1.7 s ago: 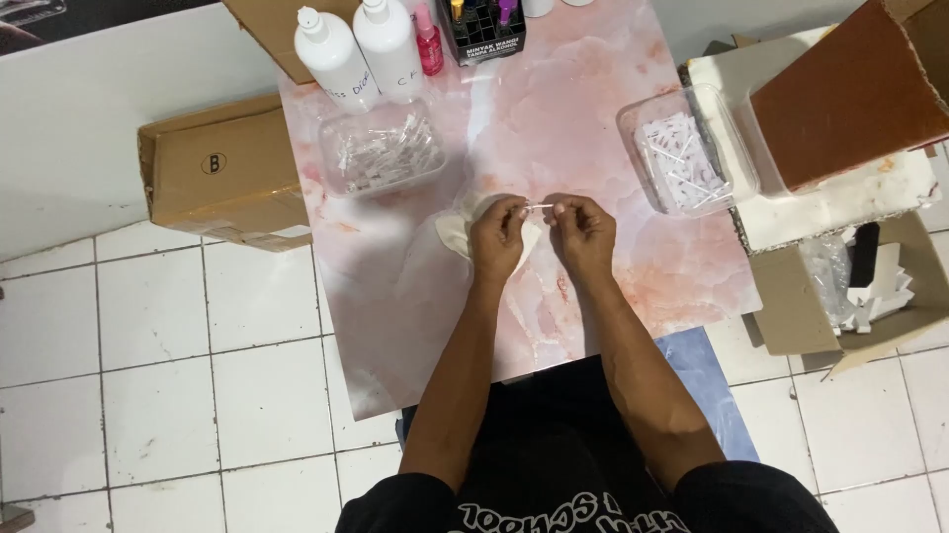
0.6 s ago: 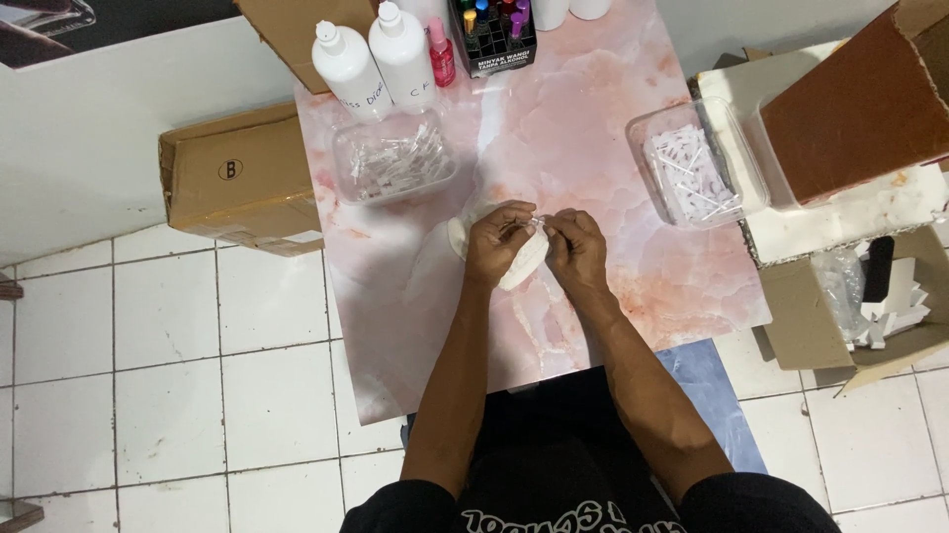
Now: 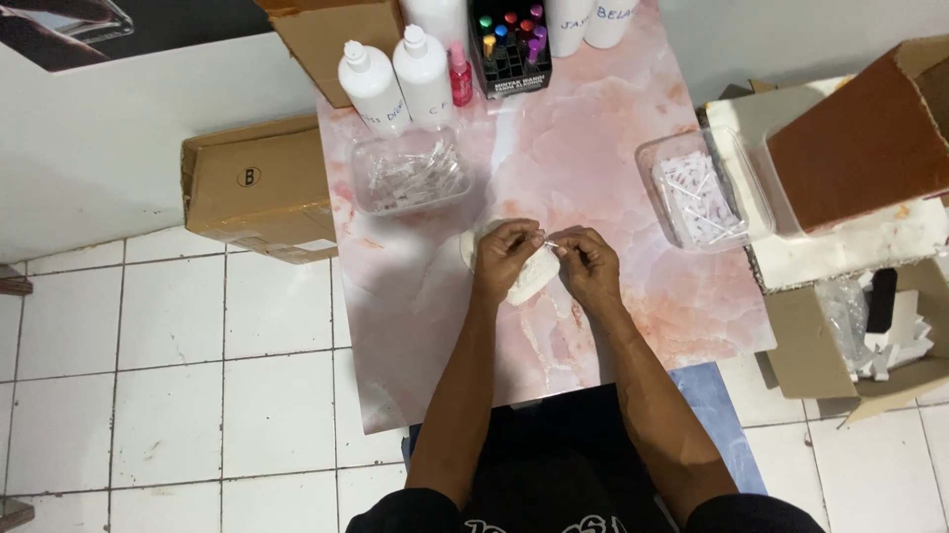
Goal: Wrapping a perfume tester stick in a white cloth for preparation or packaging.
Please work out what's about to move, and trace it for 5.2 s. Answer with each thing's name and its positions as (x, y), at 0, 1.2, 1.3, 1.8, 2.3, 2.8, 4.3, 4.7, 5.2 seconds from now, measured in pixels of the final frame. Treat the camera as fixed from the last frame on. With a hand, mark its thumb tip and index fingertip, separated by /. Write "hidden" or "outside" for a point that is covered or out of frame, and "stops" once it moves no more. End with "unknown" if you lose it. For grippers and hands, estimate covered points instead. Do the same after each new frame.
left hand: (541, 237)/(536, 222) (533, 226)/(545, 238) (540, 233)/(548, 240) (542, 244)/(538, 227) (529, 242)/(539, 225) (530, 239)/(539, 227) (548, 245)/(551, 226) (534, 219)/(545, 239) (551, 228)/(544, 250)

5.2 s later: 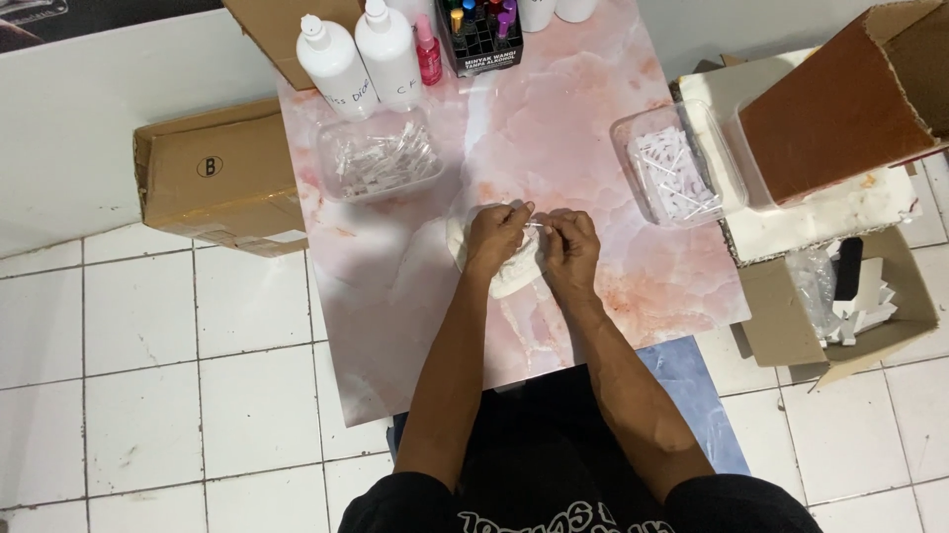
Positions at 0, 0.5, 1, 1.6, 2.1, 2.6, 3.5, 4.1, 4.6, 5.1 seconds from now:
white cloth: (515, 266) (515, 266) (515, 266) (515, 266) (515, 266) (515, 266) (515, 266) (507, 245) (528, 218) (549, 208)
white cotton swab: (540, 225) (530, 225) (540, 219) (543, 220) (545, 222) (548, 218) (586, 220) (617, 216) stops
small clear tester vial: (526, 222) (517, 225) (524, 221) (516, 216) (518, 220) (515, 218) (509, 215) (493, 201) (519, 240) (519, 225)
left hand: (531, 207)/(524, 229) (536, 232)/(532, 215) (528, 218)/(527, 209) (516, 209)/(517, 210) (523, 220)/(522, 210) (520, 218)/(515, 207) (515, 217)/(505, 202) (508, 206)/(495, 184) (534, 233)/(535, 222) (528, 225)/(521, 211)
right hand: (543, 222)/(537, 220) (540, 223)/(537, 222) (547, 216)/(543, 215) (557, 218)/(549, 218) (556, 219)/(545, 220) (554, 219)/(551, 217) (594, 230)/(591, 221) (495, 267)/(491, 254) (531, 228)/(534, 214) (554, 227)/(550, 214)

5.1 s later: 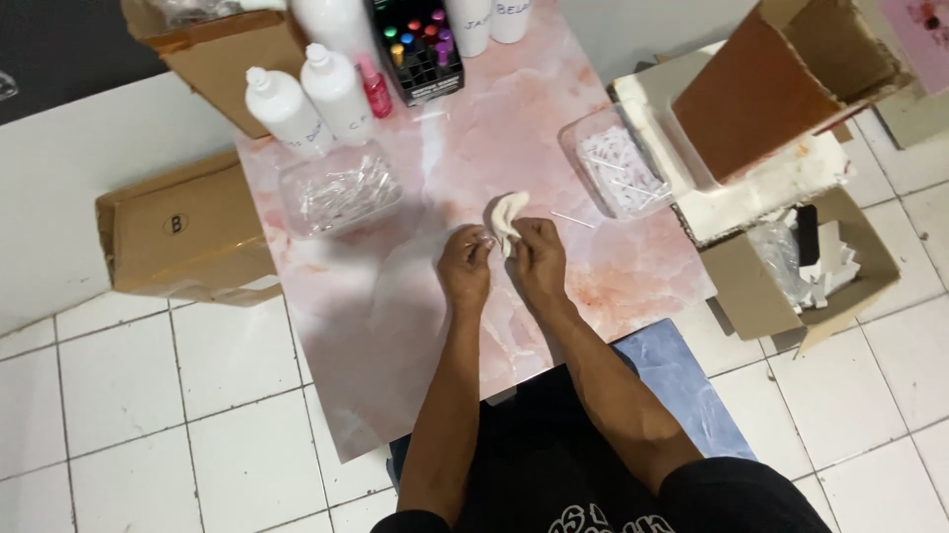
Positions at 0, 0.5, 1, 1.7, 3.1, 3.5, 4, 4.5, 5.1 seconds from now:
white cloth: (507, 221) (503, 259) (506, 261) (508, 286) stops
small clear tester vial: (483, 241) (488, 212) (489, 202) (489, 202) (489, 202) (489, 202) (488, 227) (485, 234) (483, 237)
small white vial stopper: hidden hidden hidden hidden (542, 221) (530, 227) (526, 224) (490, 215) hidden
left hand: (491, 240)/(481, 228) (502, 213)/(493, 198) (489, 226)/(470, 186) (619, 191)/(620, 183) (533, 223)/(540, 213) (506, 219)/(468, 197) (495, 225)/(487, 213) (487, 235)/(484, 217) (482, 231)/(484, 229)
right hand: (515, 238)/(509, 226) (493, 295)/(495, 275) (514, 285)/(508, 273) (623, 176)/(618, 163) (539, 220)/(546, 212) (520, 232)/(534, 210) (521, 223)/(527, 210) (492, 213)/(494, 202) (474, 227)/(470, 220)

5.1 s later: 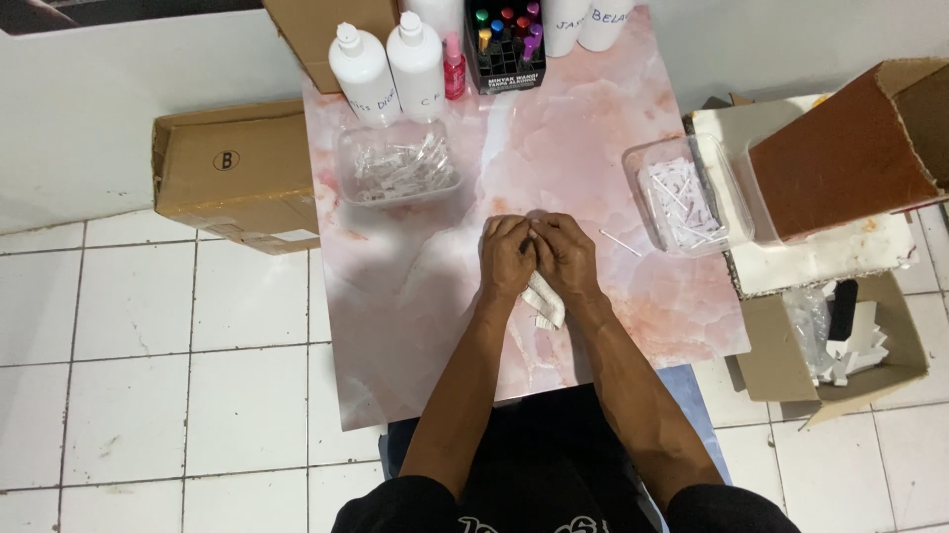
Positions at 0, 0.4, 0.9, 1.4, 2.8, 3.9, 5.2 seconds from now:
white cloth: (544, 301) (544, 301) (544, 301) (544, 301) (544, 301) (524, 248) (545, 237)
small clear tester vial: (529, 240) (520, 238) (519, 238) (520, 238) (523, 228) (517, 230) (414, 174)
left hand: (532, 234)/(534, 232) (530, 234)/(527, 227) (528, 231)/(526, 232) (529, 229)/(528, 231) (516, 223)/(516, 216) (517, 230)/(521, 220) (381, 175)/(379, 160)
right hand: (528, 228)/(526, 221) (531, 234)/(527, 229) (528, 230)/(527, 229) (530, 225)/(529, 232) (529, 231)/(531, 210) (515, 238)/(513, 226) (423, 177)/(422, 161)

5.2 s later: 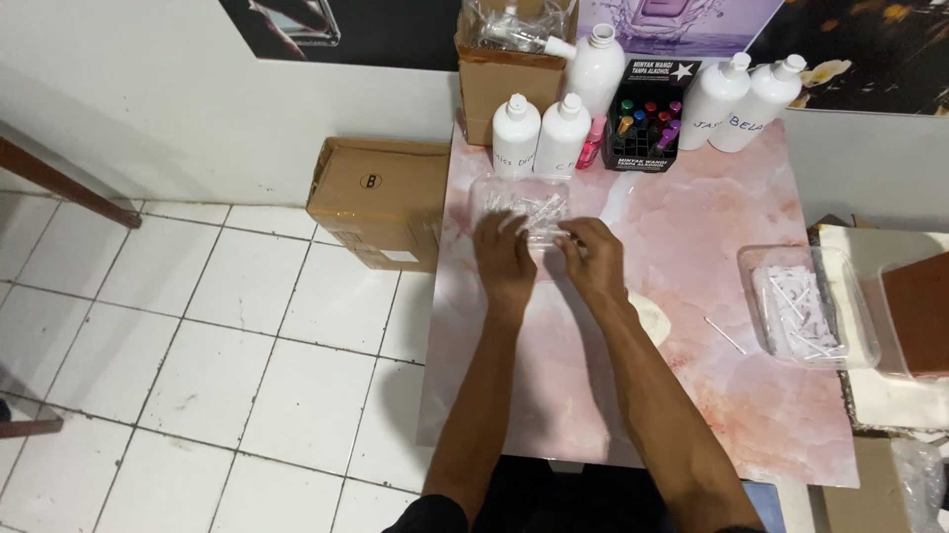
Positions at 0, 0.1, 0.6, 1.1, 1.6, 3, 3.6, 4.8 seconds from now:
left hand: (521, 230)/(524, 217) (511, 218)/(506, 201) (509, 219)/(512, 212) (612, 236)/(626, 228) outside outside outside (791, 304)/(781, 278)
right hand: (553, 238)/(556, 225) (545, 228)/(546, 215) (514, 214)/(508, 207) (639, 254)/(631, 242) outside outside outside (806, 299)/(813, 288)

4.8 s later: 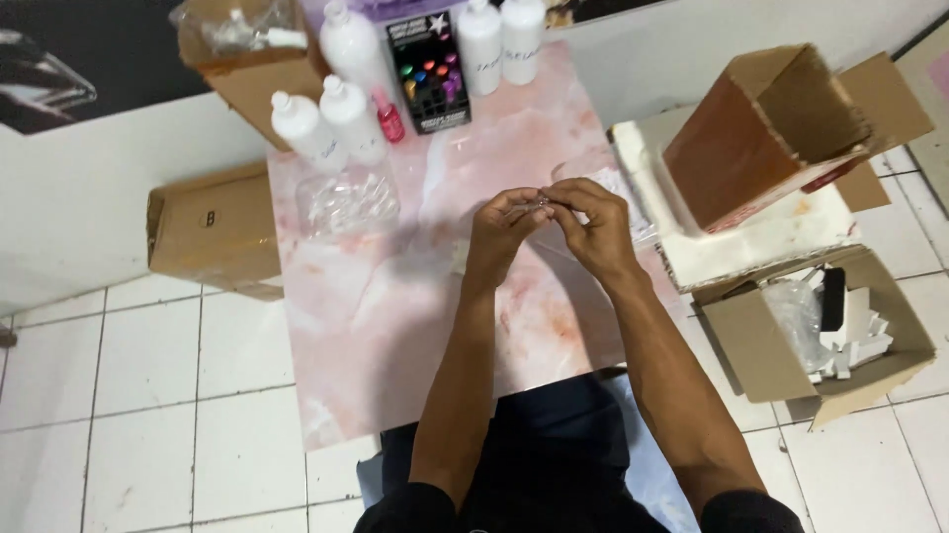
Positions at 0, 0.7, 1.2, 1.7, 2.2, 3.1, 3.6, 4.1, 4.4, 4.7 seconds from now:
white cloth: (461, 256) (474, 263) (474, 291) (466, 274) (470, 284) (464, 279) (461, 296) (467, 289) (477, 278) (463, 279)
small clear tester vial: (534, 204) (427, 268) (447, 273) (454, 268) (450, 279) (453, 281) (443, 275) (447, 278) (455, 268) (455, 289)
left hand: (546, 212)/(539, 191) (428, 272)/(431, 258) (462, 268)/(463, 259) (459, 266)/(455, 251) (460, 270)/(458, 266) (455, 278)/(462, 260) (450, 270)/(451, 258) (461, 276)/(457, 257) (465, 275)/(455, 257) (466, 285)/(469, 268)
right hand: (545, 204)/(541, 193) (496, 257)/(489, 259) (466, 269)/(472, 269) (486, 233)/(466, 252) (467, 250)/(464, 256) (467, 262)/(463, 259) (462, 282)/(457, 274) (466, 279)/(464, 264) (483, 268)/(480, 259) (463, 277)/(466, 264)

